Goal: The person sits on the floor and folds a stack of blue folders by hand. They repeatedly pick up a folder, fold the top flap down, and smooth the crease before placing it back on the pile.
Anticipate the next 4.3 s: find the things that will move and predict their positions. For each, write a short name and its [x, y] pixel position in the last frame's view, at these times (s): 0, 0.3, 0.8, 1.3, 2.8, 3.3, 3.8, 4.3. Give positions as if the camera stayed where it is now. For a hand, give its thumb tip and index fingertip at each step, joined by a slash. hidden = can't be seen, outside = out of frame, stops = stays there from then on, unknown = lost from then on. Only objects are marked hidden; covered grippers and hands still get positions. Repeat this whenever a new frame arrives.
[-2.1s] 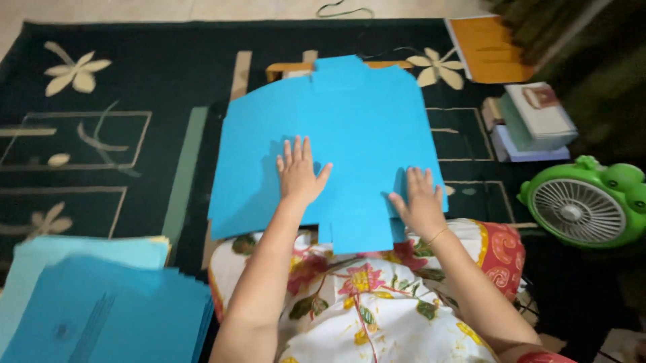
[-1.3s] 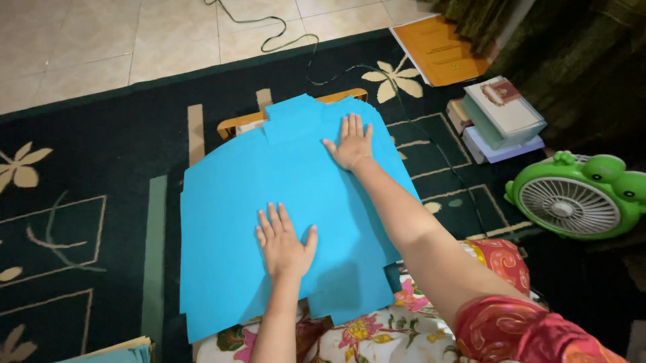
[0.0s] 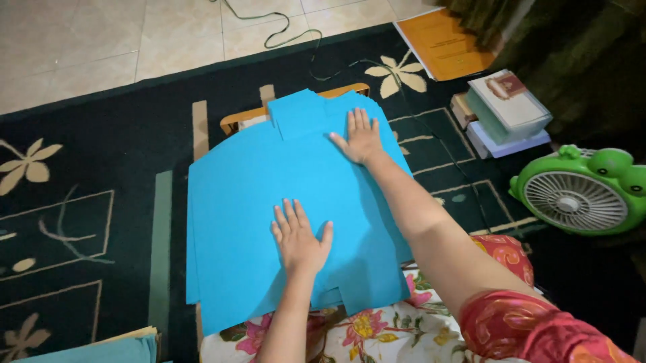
blue paper folder: [313, 204] [314, 202] [314, 205] [314, 201] [319, 190] stops
left hand: [330, 225]/[295, 205] [330, 225]/[295, 204] [329, 225]/[294, 204] [316, 213]/[292, 196] [294, 120]/[278, 126] [301, 132]/[289, 125] [305, 135]/[285, 122] [299, 143]/[274, 135]
right hand: [329, 134]/[349, 114] [340, 153]/[359, 131] [415, 276]/[403, 238] [373, 222]/[387, 197] [357, 235]/[373, 185] stops

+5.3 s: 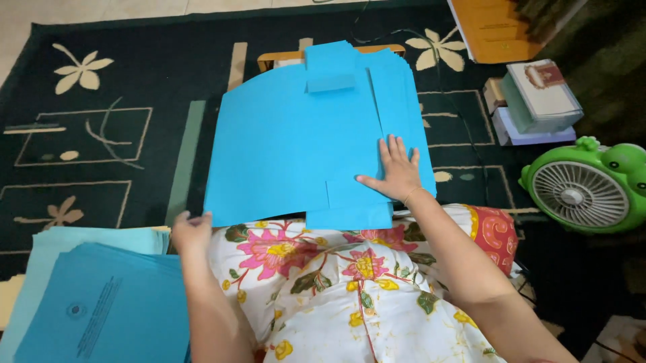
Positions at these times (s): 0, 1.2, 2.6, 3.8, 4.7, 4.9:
blue paper folder: [323, 146] [339, 149] stops
left hand: [212, 214]/[190, 213] [350, 190]/[332, 155] [329, 159]/[326, 145] [329, 159]/[314, 136] stops
right hand: [356, 178]/[380, 142] [381, 162]/[383, 128] [371, 181]/[383, 158] [354, 122]/[365, 105] [330, 110]/[329, 91] [347, 92]/[356, 76]

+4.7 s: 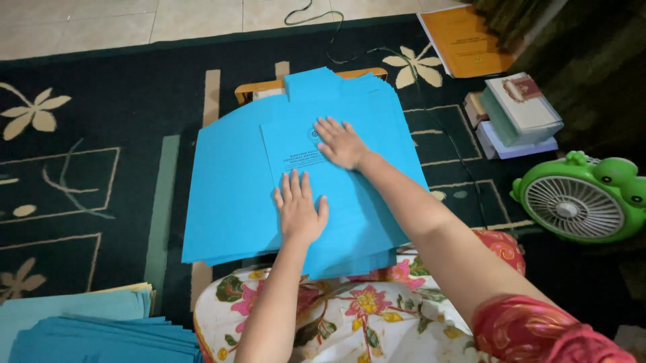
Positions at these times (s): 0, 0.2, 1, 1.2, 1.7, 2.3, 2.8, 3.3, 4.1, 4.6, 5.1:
blue paper folder: [328, 184] [328, 182] [327, 181] [327, 179] [333, 179] [332, 180] [331, 178] [332, 178] [330, 183] [331, 189] [313, 232]
left hand: [323, 200]/[305, 176] [323, 199]/[304, 175] [299, 132]/[265, 123] [305, 164]/[271, 151] [355, 233]/[339, 205] [323, 135]/[305, 115] [318, 203]/[284, 186] [353, 233]/[352, 197] [315, 196]/[280, 181] [298, 256]/[274, 242] [283, 296]/[270, 277]
right hand: [317, 145]/[314, 125] [332, 125]/[340, 107] [341, 163]/[349, 141] [341, 164]/[349, 141] [343, 163]/[350, 141] [344, 164]/[351, 143] [343, 165]/[350, 143] [345, 165]/[351, 144] [344, 167]/[350, 146] [375, 180]/[376, 173] [394, 265]/[400, 244]

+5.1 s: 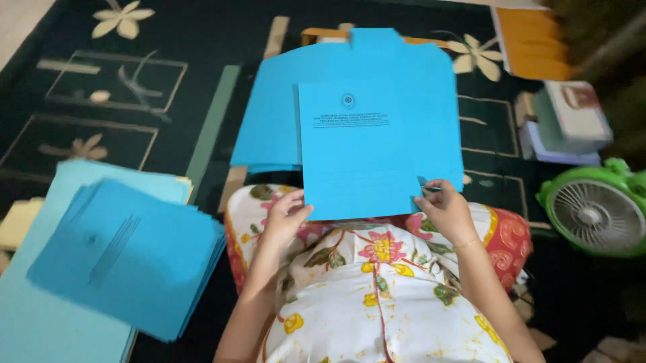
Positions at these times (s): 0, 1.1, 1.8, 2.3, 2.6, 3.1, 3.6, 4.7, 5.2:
blue paper folder: [358, 146] [145, 255] [135, 216] stops
blue paper folder: [278, 111] [278, 111] [361, 119] [358, 129] [350, 134] [356, 127] [359, 125] [356, 128] [361, 123]
left hand: [311, 205]/[303, 189] [152, 320]/[127, 329] [349, 132]/[329, 103] [364, 143]/[337, 116] [365, 148]/[338, 117] [363, 147]/[336, 118] [380, 142]/[351, 109] [377, 136]/[354, 107] [377, 136]/[353, 108]
right hand: [416, 202]/[426, 188] [246, 227]/[232, 217] [408, 159]/[427, 136] [405, 118]/[434, 110] [400, 62]/[429, 54] [410, 137]/[434, 124] [418, 157]/[441, 143] [408, 117]/[430, 102] [423, 213]/[441, 171]

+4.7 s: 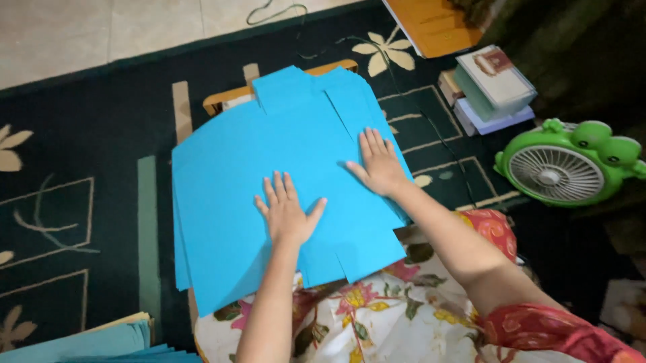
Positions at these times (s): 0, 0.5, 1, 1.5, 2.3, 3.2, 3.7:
blue paper folder: [301, 179] [307, 186] [307, 185] [305, 184] [287, 174] [286, 181] [298, 177]
left hand: [323, 202]/[286, 178] [322, 202]/[286, 179] [311, 198]/[286, 180] [306, 200]/[287, 178] [308, 199]/[288, 177] [307, 198]/[283, 177] [293, 156]/[263, 141]
right hand: [346, 164]/[361, 137] [402, 260]/[402, 210] [349, 209]/[358, 181] [340, 192]/[341, 164] [331, 109]/[323, 96] [268, 148]/[264, 137] [343, 169]/[356, 141]

